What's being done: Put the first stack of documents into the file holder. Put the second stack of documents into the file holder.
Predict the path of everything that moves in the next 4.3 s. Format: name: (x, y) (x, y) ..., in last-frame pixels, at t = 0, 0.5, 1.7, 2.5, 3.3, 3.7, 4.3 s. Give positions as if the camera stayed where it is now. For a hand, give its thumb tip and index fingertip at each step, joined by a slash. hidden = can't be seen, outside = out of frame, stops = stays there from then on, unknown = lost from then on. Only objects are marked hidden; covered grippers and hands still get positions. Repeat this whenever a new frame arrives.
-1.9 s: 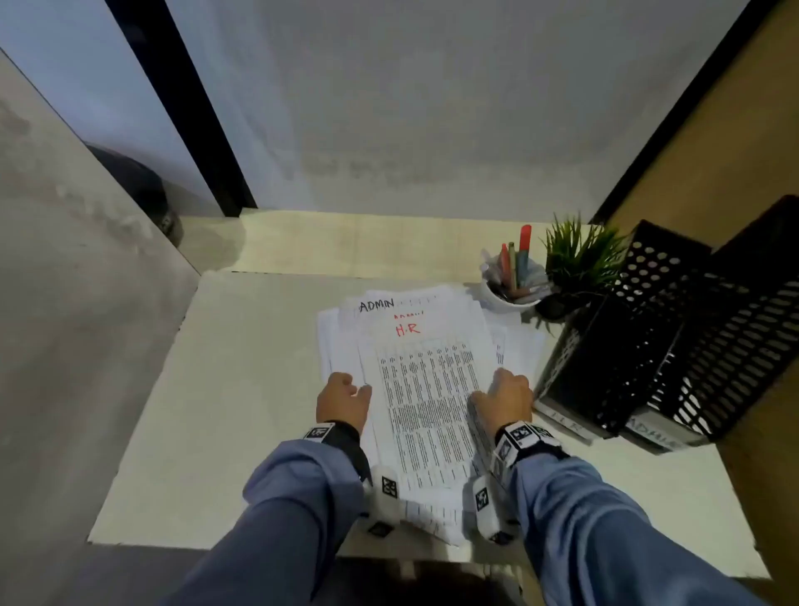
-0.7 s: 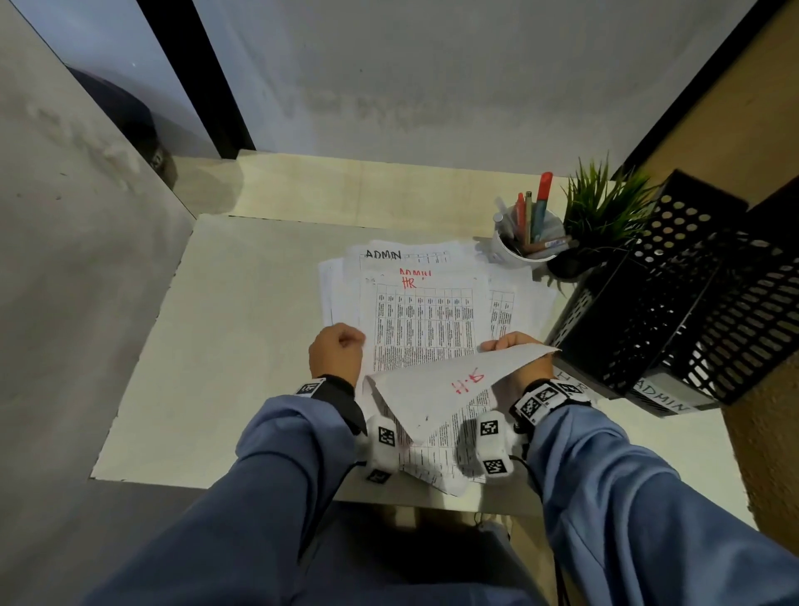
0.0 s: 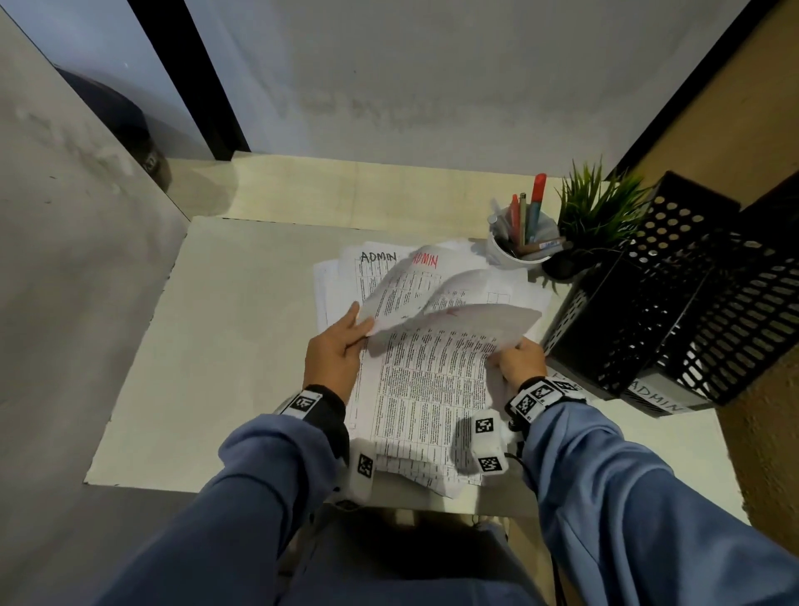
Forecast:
paper stack marked H-R in red: (433, 369) (441, 340) (653, 272) (609, 302) stops
paper stack marked ADMIN in red and black: hidden hidden (438, 285) (438, 285) (438, 285) (430, 348) (425, 373)
left hand: (361, 340)/(369, 318) (406, 310)/(386, 293) (644, 239)/(632, 246) (595, 237)/(576, 249) (383, 352)/(346, 337) (353, 371)/(379, 365) (342, 336)/(342, 337)
right hand: (491, 365)/(490, 352) (483, 311)/(488, 301) (598, 403)/(602, 403) (600, 388)/(614, 391) (464, 357)/(476, 352) (463, 363)/(481, 348) (483, 372)/(476, 367)

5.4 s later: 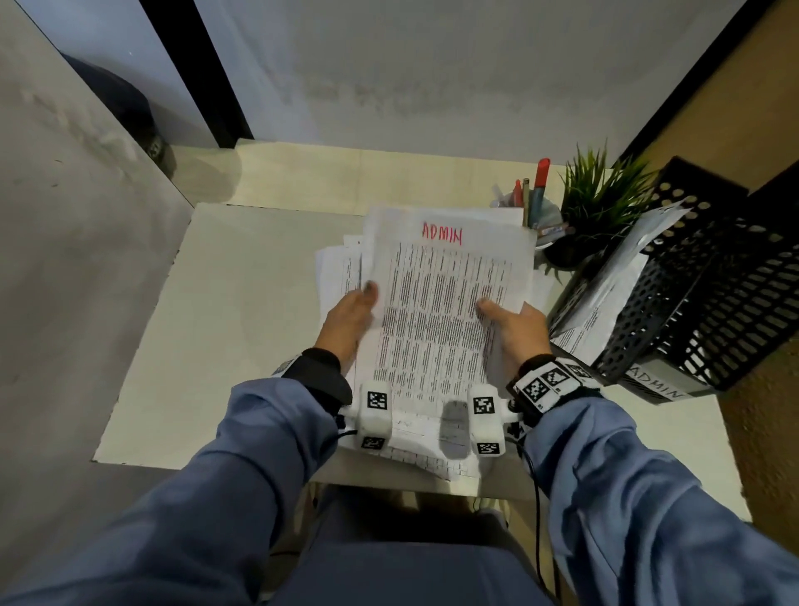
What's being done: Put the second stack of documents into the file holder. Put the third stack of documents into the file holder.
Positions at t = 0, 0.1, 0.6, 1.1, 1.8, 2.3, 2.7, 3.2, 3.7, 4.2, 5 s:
paper stack marked ADMIN in red and black: (437, 319) (448, 294) (463, 279) outside outside (731, 282) (695, 273) (730, 305) stops
paper stack marked H.R. in blue: hidden hidden hidden (442, 338) (442, 338) (442, 338) (442, 338) (442, 338) (442, 338) (429, 374) (413, 363)
left hand: (386, 277)/(395, 296) (405, 294)/(397, 290) (411, 293)/(407, 312) (719, 234)/(728, 262) (739, 304)/(755, 279) (739, 324)/(716, 323) (731, 310)/(696, 306) (460, 310)/(444, 298) (389, 342)/(364, 340) (361, 369)/(388, 363) (328, 349)/(348, 340)
right hand: (486, 299)/(494, 289) (489, 281)/(494, 269) (490, 308)/(496, 307) outside (778, 360)/(773, 360) (795, 360)/(795, 342) (771, 341)/(770, 323) (650, 295)/(647, 264) (482, 363)/(492, 351) (495, 344)/(489, 334) (481, 360)/(473, 344)

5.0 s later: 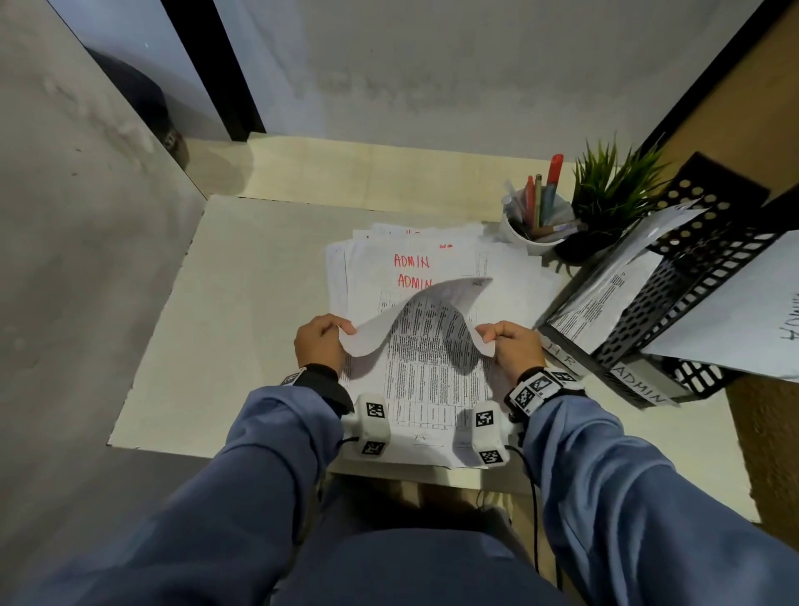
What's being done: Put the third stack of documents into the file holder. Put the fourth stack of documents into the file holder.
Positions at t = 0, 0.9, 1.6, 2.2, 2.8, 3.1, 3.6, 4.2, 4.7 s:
paper stack marked H-R in red: (608, 287) (608, 287) (636, 252) hidden hidden hidden hidden hidden hidden
paper stack marked H.R. in blue: (422, 356) (455, 268) (592, 168) (733, 205) (673, 233) (632, 240) stops
paper stack marked ADMIN in red: (412, 281) (412, 281) (412, 281) (412, 281) (412, 281) (412, 281) (412, 281) (415, 336) (432, 333)
left hand: (337, 341)/(358, 332) (405, 264)/(397, 256) (537, 172)/(505, 190) (687, 178)/(690, 169) (636, 250)/(624, 260) (647, 227)/(610, 250) (387, 321)/(348, 312) (354, 309)/(363, 302) (363, 307)/(360, 310)
right hand: (490, 355)/(483, 339) (497, 275)/(512, 257) (591, 267)/(606, 272) (702, 276)/(690, 252) (650, 265)/(652, 252) (637, 253)/(637, 261) (488, 338)/(492, 340) (482, 347)/(495, 341) (496, 326)/(495, 323)

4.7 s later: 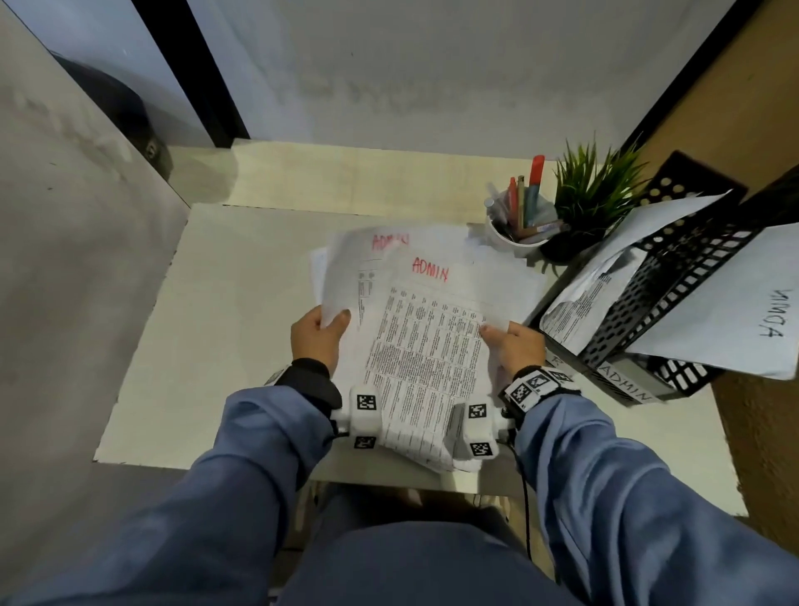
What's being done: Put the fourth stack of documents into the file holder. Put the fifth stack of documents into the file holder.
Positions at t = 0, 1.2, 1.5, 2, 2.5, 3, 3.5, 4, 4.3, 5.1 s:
paper stack marked ADMIN in red and black: (727, 306) (727, 306) (727, 306) (702, 332) hidden hidden hidden hidden hidden hidden
paper stack marked ADMIN in red: (418, 337) (423, 275) (423, 290) outside outside (720, 276) (734, 302) stops
faintly printed paper stack marked HR: hidden hidden hidden (461, 319) (461, 319) (461, 319) (461, 319) (427, 344) (429, 356) (424, 376)
left hand: (348, 313)/(345, 317) (380, 283)/(374, 268) (398, 316)/(402, 322) (686, 266)/(716, 235) (712, 323)/(758, 273) (709, 370)/(693, 330) (379, 338)/(365, 327) (385, 341)/(374, 349) (382, 355)/(376, 338) (358, 362)/(376, 359)
right hand: (482, 329)/(481, 325) (475, 273)/(483, 251) (497, 293)/(501, 276) (764, 324)/(781, 348) outside outside (489, 346)/(490, 340) (487, 369)/(491, 364) (476, 346)/(492, 353) (483, 353)/(485, 336)

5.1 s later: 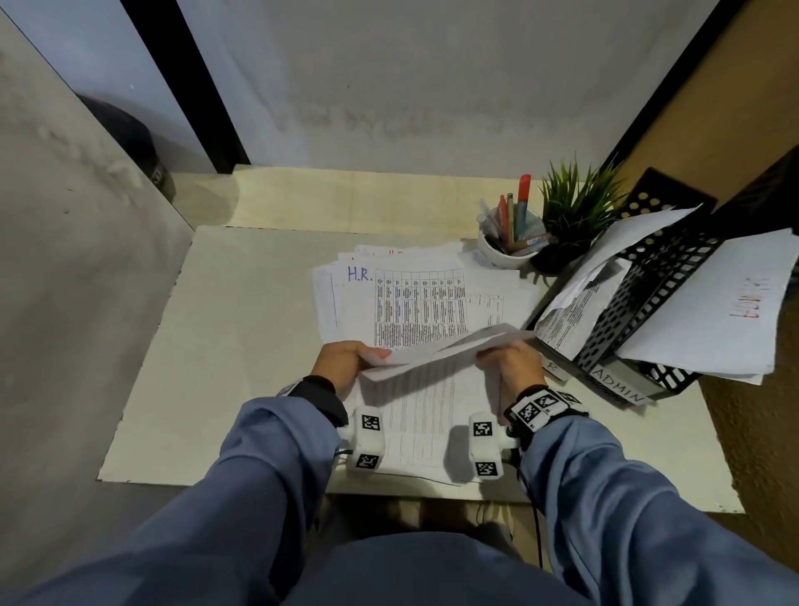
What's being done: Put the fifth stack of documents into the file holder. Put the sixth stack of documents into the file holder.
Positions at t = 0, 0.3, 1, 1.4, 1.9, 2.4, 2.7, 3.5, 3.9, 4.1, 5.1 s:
faintly printed paper stack marked HR: (427, 381) (424, 382) (418, 372) (420, 374) (422, 349) (433, 296) (453, 239) (668, 230) (626, 256) (642, 229) (605, 249)
left hand: (362, 373)/(379, 368) (348, 340)/(333, 331) (330, 334)/(344, 329) (347, 350)/(354, 347) (355, 304)/(367, 317) (390, 324)/(384, 317) (403, 284)/(395, 266) (645, 210)/(633, 203) (619, 231)/(614, 226) (617, 240)/(617, 235) (356, 328)/(343, 328)
right hand: (481, 360)/(483, 344) (474, 367)/(476, 357) (480, 360)/(479, 356) (478, 356)/(481, 350) (471, 351)/(483, 329) (473, 324)/(481, 308) (543, 275)/(553, 250) (673, 259)/(682, 266) (682, 245)/(671, 234) (633, 258)/(634, 251) (479, 366)/(485, 355)

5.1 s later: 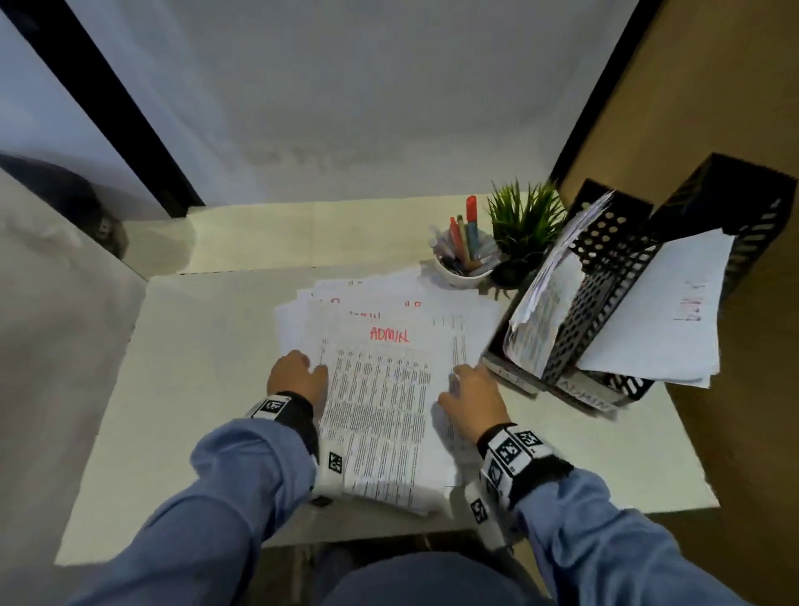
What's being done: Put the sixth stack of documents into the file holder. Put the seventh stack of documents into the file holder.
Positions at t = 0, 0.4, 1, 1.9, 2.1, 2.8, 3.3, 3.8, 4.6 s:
paper stack marked ADMIN in red: (381, 410) (374, 415) (376, 407) (371, 318) (377, 340) (659, 232) (790, 257) (683, 266) (659, 313)
left hand: (320, 366)/(308, 367) (320, 391)/(308, 382) (291, 390)/(305, 387) (329, 334)/(318, 311) (348, 370)/(343, 353) (609, 276)/(570, 309) (673, 310)/(701, 281) (628, 356)/(625, 326) (362, 373)/(333, 370)
right hand: (445, 392)/(451, 379) (426, 383)/(447, 384) (456, 391)/(441, 381) (433, 309)/(437, 302) (427, 350)/(429, 347) (685, 322)/(721, 350) (769, 291)/(765, 301) (723, 288)/(730, 266) (461, 398)/(470, 388)

